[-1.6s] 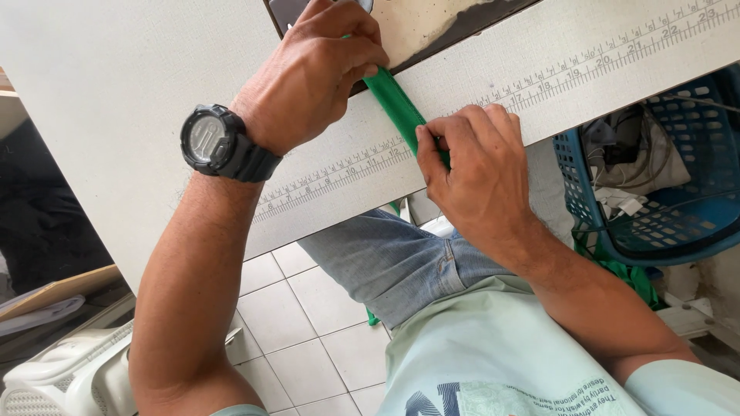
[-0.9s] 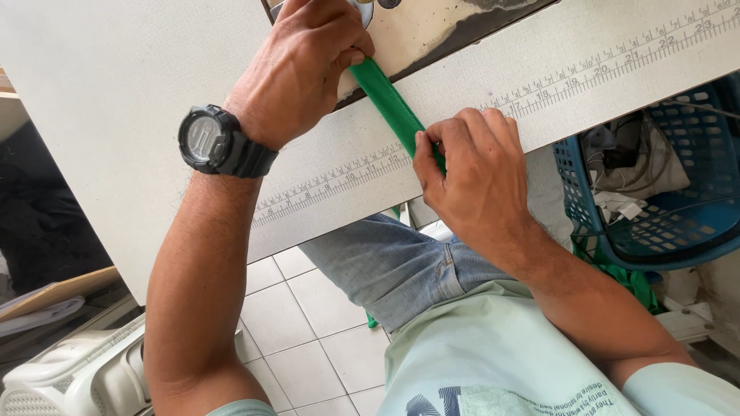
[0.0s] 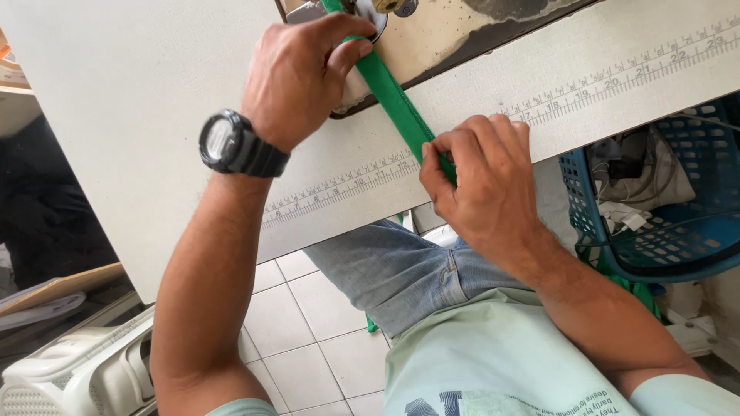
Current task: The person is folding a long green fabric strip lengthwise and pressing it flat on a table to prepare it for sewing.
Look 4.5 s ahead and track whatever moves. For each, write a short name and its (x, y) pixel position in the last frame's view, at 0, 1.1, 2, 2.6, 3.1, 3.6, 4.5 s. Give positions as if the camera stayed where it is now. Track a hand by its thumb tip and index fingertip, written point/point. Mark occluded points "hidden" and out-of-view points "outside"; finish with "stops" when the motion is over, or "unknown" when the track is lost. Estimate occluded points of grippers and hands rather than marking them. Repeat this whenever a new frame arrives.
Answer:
long green fabric strip: (405, 118) (355, 133) (379, 157) (389, 138) (394, 142) (385, 134) (372, 138)
left hand: (367, 39)/(371, 26) (351, 121)/(321, 119) (353, 77)/(340, 71) (358, 62)/(346, 76) (364, 84)/(358, 84) (369, 97)/(368, 99) (362, 99)/(365, 105)
right hand: (427, 141)/(441, 152) (354, 168)/(369, 179) (387, 101)/(372, 61) (380, 106)/(379, 81) (382, 113)/(384, 95) (383, 138)/(396, 113) (377, 172)/(376, 160)

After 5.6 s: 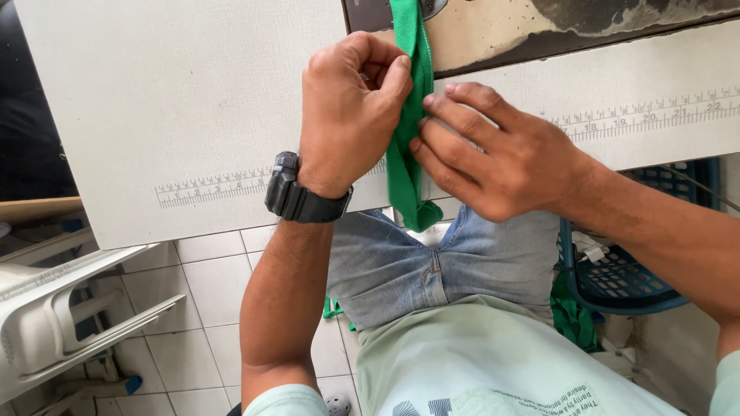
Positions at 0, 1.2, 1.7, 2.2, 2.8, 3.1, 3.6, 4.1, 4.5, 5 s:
long green fabric strip: (408, 121) (425, 96) (424, 63) (422, 59) (430, 83) (425, 102) (422, 114) (426, 119) (434, 114) (435, 98)
left hand: (402, 58)/(404, 75) (427, 81)/(418, 90) (427, 84)/(418, 97) (413, 94)/(417, 99) (409, 67)/(407, 66) (407, 60)/(402, 76) (403, 74)/(389, 134) (422, 96)/(412, 101) (422, 88)/(414, 75) (416, 71)/(412, 52)
right hand: (421, 155)/(416, 139) (444, 146)/(436, 143) (445, 148)/(433, 144) (444, 146)/(431, 143) (444, 149)/(432, 142) (445, 150)/(435, 143) stops

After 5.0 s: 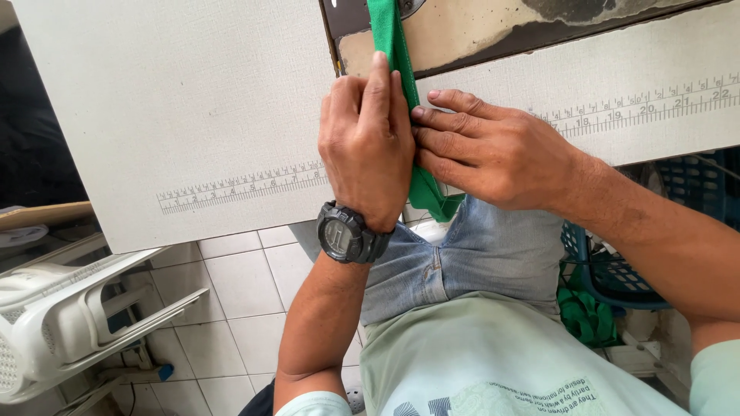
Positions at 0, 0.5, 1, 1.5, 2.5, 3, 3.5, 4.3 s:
long green fabric strip: (412, 104) (413, 99) (415, 104) (408, 102) (401, 108) (396, 109) (397, 102) (393, 103)
left hand: (392, 77)/(385, 59) (394, 86)/(394, 73) (407, 89)/(406, 85) (411, 93)/(409, 96) (390, 122)/(395, 111) (392, 46)/outside (392, 76)/(387, 39) (395, 77)/(400, 42)
right hand: (427, 160)/(416, 149) (425, 158)/(414, 151) (424, 154)/(417, 147) (424, 154)/(419, 150) (424, 136)/(426, 145) (418, 129)/(407, 144) (416, 134)/(411, 138) (413, 137)/(406, 141)

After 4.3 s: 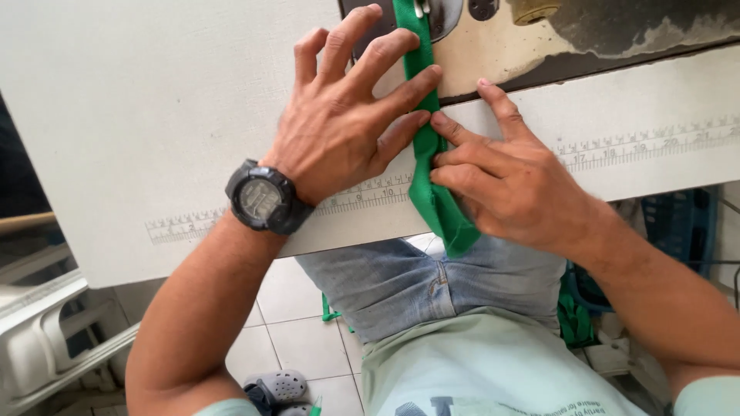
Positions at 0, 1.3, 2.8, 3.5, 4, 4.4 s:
left hand: (428, 108)/(436, 73) (425, 107)/(422, 62) (336, 42)/(328, 39) (398, 8)/outside (422, 97)/(410, 69) (426, 110)/(423, 66)
right hand: (447, 172)/(440, 176) (444, 159)/(441, 170) (451, 150)/(445, 160) (454, 146)/(443, 160) (452, 154)/(440, 165) (451, 155)/(442, 166)

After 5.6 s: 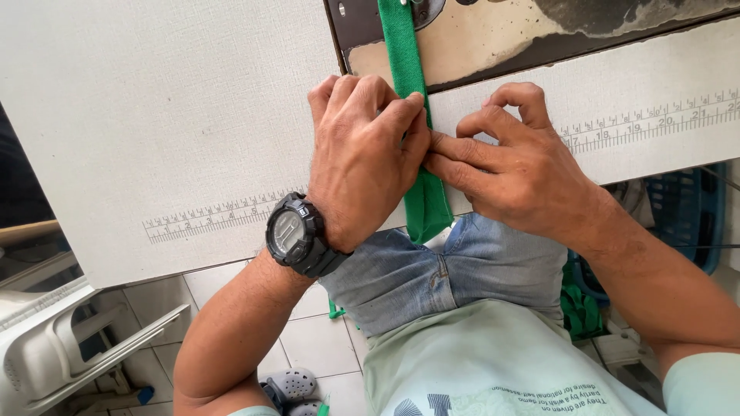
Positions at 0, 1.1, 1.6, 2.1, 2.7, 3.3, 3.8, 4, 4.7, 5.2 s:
long green fabric strip: (424, 119) (417, 121) (417, 125) (419, 119) (421, 116) (418, 109) (414, 130) (412, 132) (402, 120) (401, 119)
left hand: (418, 103)/(411, 118) (419, 105)/(411, 70) (420, 108)/(412, 71) (422, 108)/(407, 45) (426, 104)/(416, 44) (423, 87)/(414, 25) (420, 80)/(414, 50) (416, 85)/(409, 53) (404, 76)/(407, 52) (399, 53)/(410, 17)
right hand: (437, 142)/(428, 153) (437, 135)/(432, 140) (429, 141)/(426, 141) (427, 142)/(429, 139) (431, 141)/(431, 139) (435, 124)/(431, 127) (439, 121)/(431, 124) (432, 124)/(427, 123) (426, 119)/(417, 118) (424, 89)/(416, 92)

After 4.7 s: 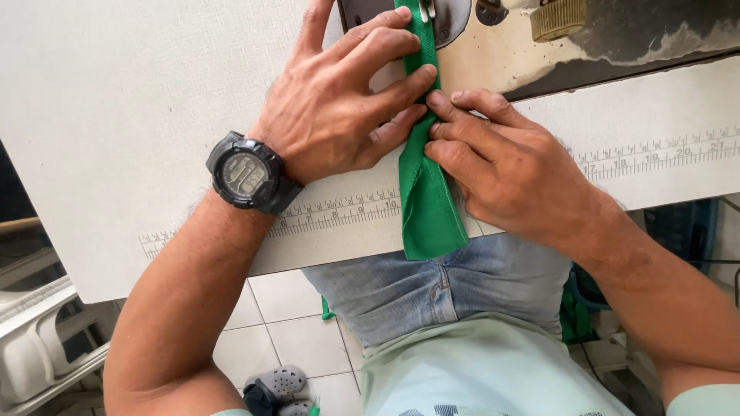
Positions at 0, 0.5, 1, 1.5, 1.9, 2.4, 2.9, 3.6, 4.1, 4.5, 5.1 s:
long green fabric strip: (417, 143) (416, 142) (426, 167) (428, 196) (464, 260) (463, 261) (474, 249) (482, 254) (483, 246) (479, 258) (479, 229)
left hand: (421, 98)/(426, 74) (418, 75)/(431, 38) (381, 99)/(381, 65) (427, 278)/(414, 258) (484, 382)/(460, 389) (504, 393)/(487, 408) (520, 405)/(485, 409) (434, 141)/(470, 144) (453, 144)/(463, 139) (453, 137)/(455, 143) (451, 134)/(444, 87)
right hand: (443, 144)/(434, 142) (440, 112)/(433, 114) (455, 152)/(439, 139) (438, 262)/(433, 240) (481, 353)/(466, 351) (474, 335)/(486, 341) (476, 301)/(491, 303) (478, 300)/(490, 299) (478, 276)/(500, 265) (453, 225)/(485, 216) (459, 215)/(488, 212)

